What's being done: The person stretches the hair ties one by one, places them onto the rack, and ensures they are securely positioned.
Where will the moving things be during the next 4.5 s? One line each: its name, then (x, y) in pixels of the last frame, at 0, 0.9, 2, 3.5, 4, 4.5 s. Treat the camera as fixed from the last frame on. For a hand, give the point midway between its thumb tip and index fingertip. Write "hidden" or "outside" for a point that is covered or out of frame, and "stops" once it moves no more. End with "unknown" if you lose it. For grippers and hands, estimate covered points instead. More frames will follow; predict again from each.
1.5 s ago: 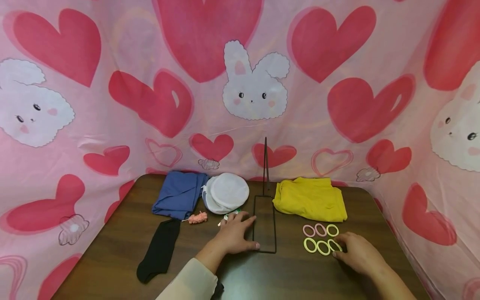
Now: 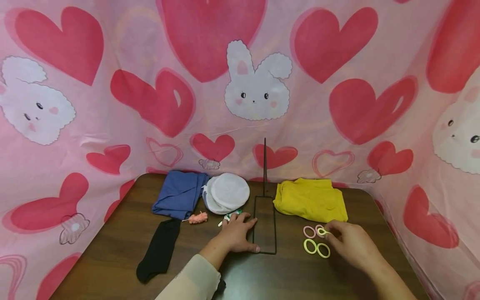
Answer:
yellow hair tie: (323, 231) (291, 201) (271, 185) (266, 145) stops
right hand: (327, 237) (296, 206) (272, 188) (268, 146) (274, 146) (287, 165)

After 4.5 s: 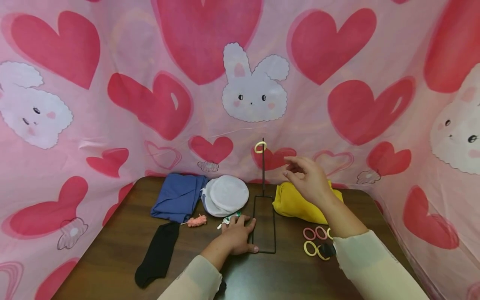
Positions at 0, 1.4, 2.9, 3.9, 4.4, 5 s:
yellow hair tie: (331, 233) (331, 233) (332, 228) (309, 207) (296, 198) (279, 191)
right hand: (285, 166) (327, 220) (334, 233) (311, 211) (297, 203) (280, 195)

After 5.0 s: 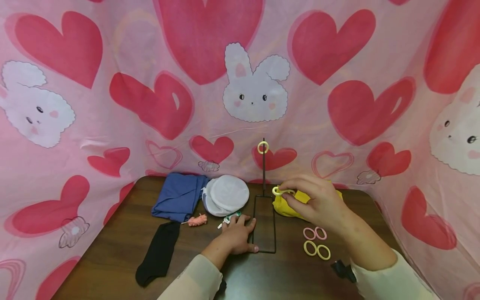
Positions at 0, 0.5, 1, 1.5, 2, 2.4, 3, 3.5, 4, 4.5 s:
yellow hair tie: (280, 191) (269, 190) (270, 180) (269, 162) (263, 149) stops
right hand: (281, 195) (269, 194) (269, 186) (269, 165) (267, 153) (273, 162) (294, 189) (306, 210) (319, 229) (321, 237)

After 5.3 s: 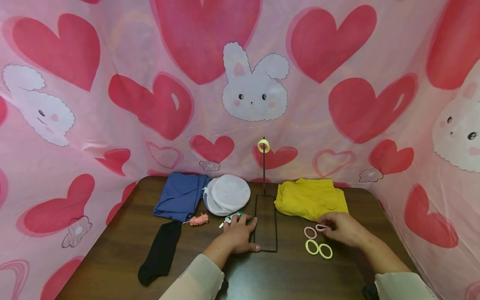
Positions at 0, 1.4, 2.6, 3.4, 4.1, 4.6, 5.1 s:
pink hair tie: (323, 227) (280, 201) (269, 177) (266, 150) (263, 148) stops
right hand: (322, 231) (280, 206) (267, 182) (265, 154) (282, 171) (301, 191) (315, 217)

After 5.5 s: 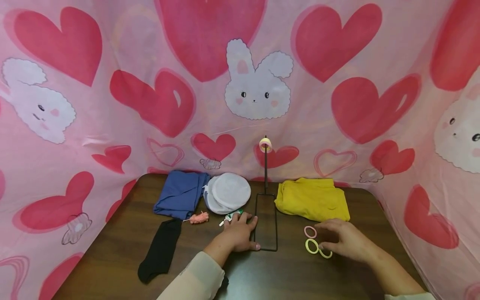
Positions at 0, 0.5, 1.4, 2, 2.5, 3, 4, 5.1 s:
yellow hair tie: (325, 251) (325, 250) (320, 232) (305, 211) (287, 200) (273, 190) (273, 177) (265, 148)
right hand: (320, 239) (324, 255) (320, 236) (303, 216) (286, 203) (272, 193) (272, 181) (279, 162)

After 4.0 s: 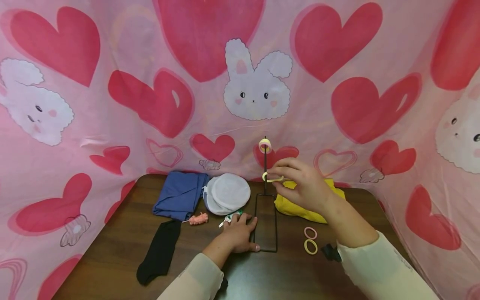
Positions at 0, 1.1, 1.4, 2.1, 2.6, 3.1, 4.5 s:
yellow hair tie: (272, 178) (265, 149) stops
pink hair tie: (311, 233) (311, 233) (311, 233) (311, 233) (309, 230) (306, 217) (271, 184)
right hand: (271, 182) (279, 163) (293, 193) (311, 232) (309, 233) (307, 220) (270, 186)

